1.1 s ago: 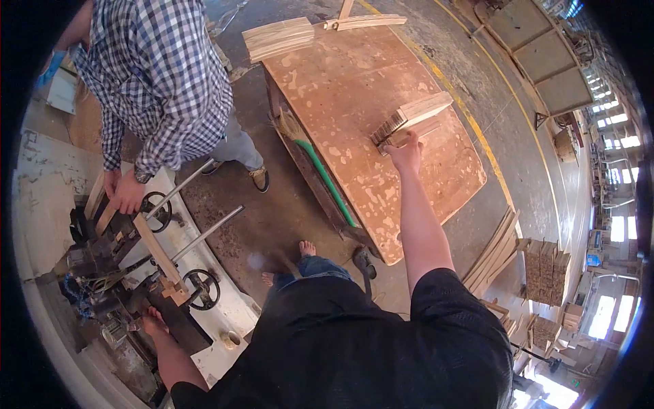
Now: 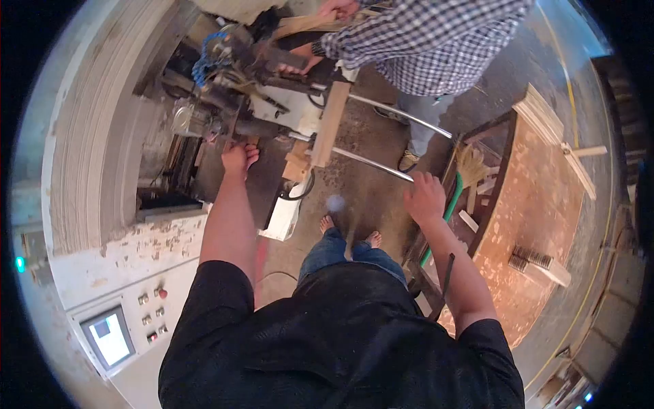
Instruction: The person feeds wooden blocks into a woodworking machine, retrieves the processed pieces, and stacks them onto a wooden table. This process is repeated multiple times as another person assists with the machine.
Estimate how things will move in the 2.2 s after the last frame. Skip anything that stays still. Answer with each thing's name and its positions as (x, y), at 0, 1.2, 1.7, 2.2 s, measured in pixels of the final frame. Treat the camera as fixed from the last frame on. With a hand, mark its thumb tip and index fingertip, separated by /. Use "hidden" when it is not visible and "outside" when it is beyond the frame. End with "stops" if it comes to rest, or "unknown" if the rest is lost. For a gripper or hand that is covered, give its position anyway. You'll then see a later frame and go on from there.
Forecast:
left hand: (244, 143)/(245, 139) (271, 164)/(263, 147) (270, 163)/(261, 148) (272, 161)/(264, 143)

